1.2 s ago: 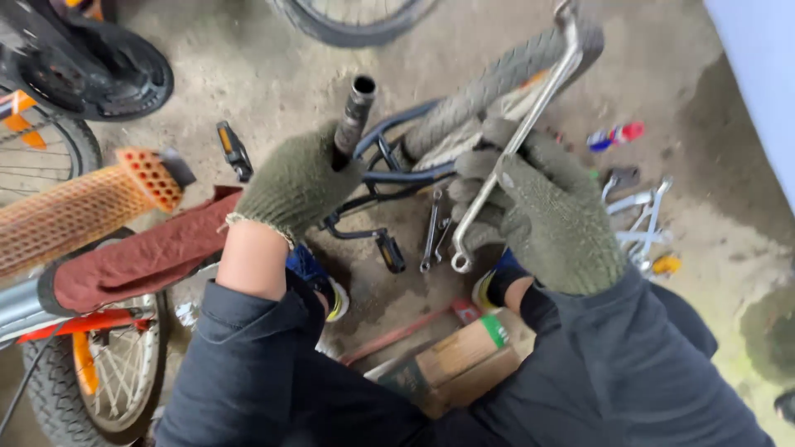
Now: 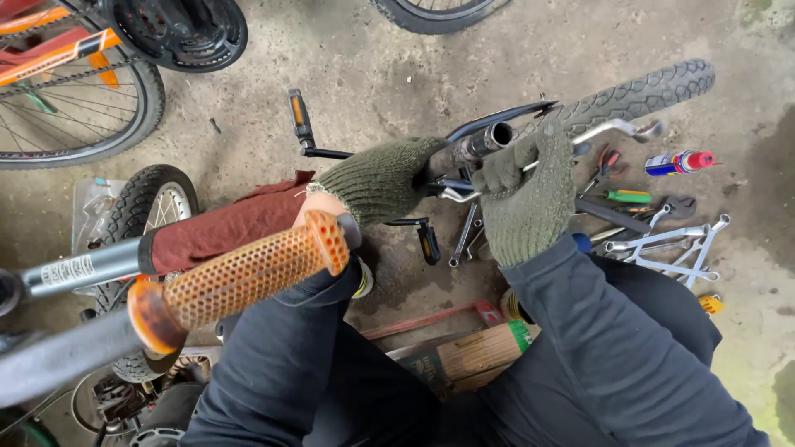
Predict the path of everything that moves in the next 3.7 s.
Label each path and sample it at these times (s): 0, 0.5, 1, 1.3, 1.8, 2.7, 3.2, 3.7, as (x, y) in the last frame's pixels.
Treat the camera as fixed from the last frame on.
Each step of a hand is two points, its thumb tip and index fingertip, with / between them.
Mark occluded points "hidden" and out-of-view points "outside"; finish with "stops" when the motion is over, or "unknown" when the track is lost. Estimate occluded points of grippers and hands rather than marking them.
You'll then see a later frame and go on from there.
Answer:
long silver offset ring wrench: (550, 156) (528, 190) (516, 182) (527, 160) (540, 153) (510, 181) stops
left hand: (442, 169)/(452, 153) (445, 165)/(440, 163) (430, 186)/(432, 151) (422, 185)/(425, 152) (430, 186)/(426, 150) (432, 190)/(441, 153) (436, 192)/(435, 161) (425, 191)/(439, 157)
right hand: (556, 123)/(536, 168) (541, 141)/(519, 173) (529, 155)/(506, 175) (539, 155)/(515, 171) (523, 165)/(500, 173) (637, 133)/(701, 127) (450, 207)/(455, 194) (463, 206)/(452, 185)

